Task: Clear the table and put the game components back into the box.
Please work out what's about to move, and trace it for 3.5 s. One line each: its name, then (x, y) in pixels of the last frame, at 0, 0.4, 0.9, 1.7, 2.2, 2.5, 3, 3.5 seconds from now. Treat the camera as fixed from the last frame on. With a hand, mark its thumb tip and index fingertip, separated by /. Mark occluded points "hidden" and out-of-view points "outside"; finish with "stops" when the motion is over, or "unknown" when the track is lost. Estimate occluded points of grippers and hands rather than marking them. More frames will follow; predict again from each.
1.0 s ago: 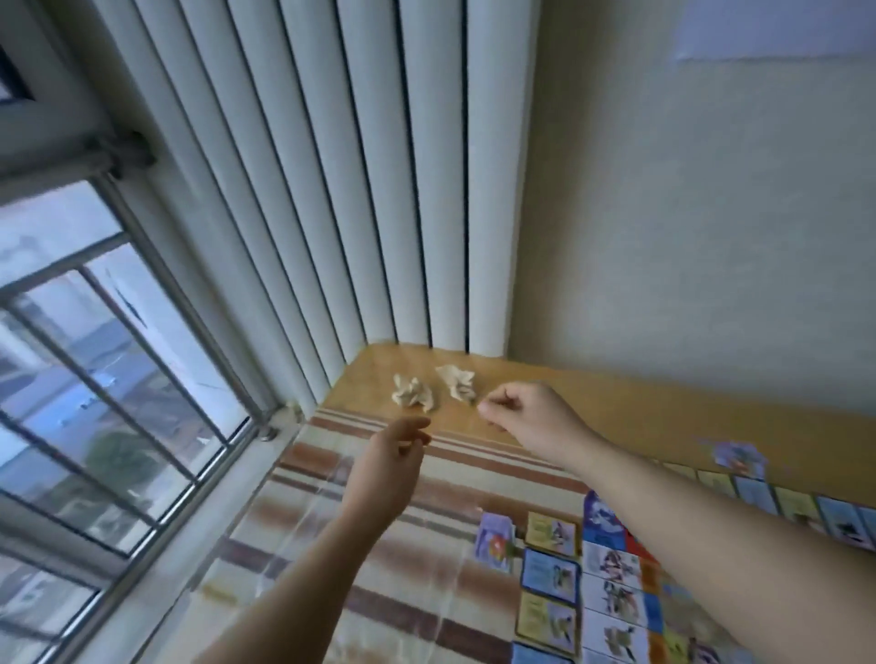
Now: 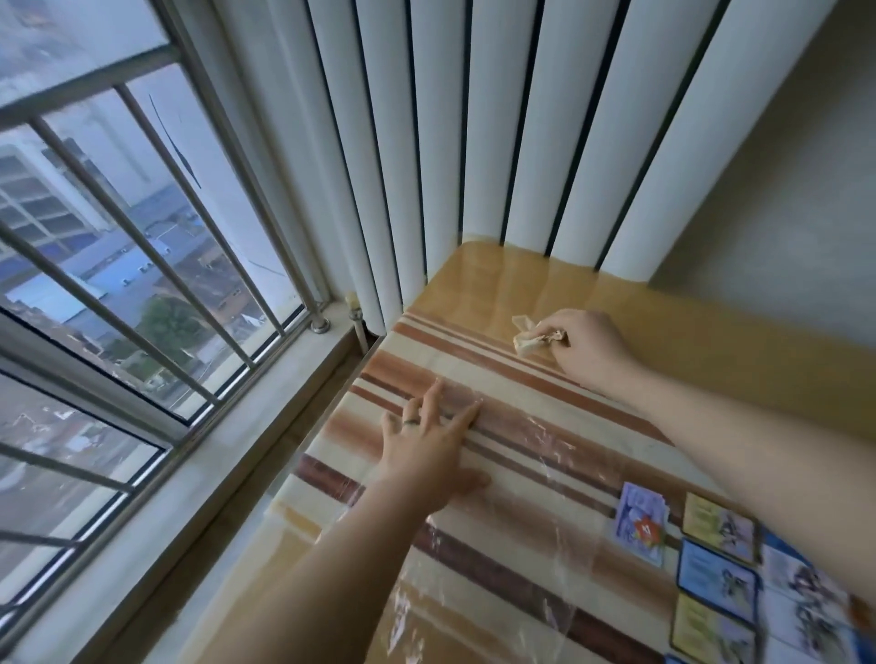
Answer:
crumpled paper tissues: (535, 337) (507, 465) (554, 641) hidden outside outside outside hidden
clear plastic wrapper: (493, 534) (431, 553) (385, 540) outside outside outside outside outside
left hand: (482, 471)/(481, 390) (395, 426)/(407, 367) (331, 603)/(283, 558) outside outside outside outside outside
right hand: (554, 336)/(526, 333) (509, 460)/(490, 455) (524, 597)/(509, 596) outside outside outside outside outside

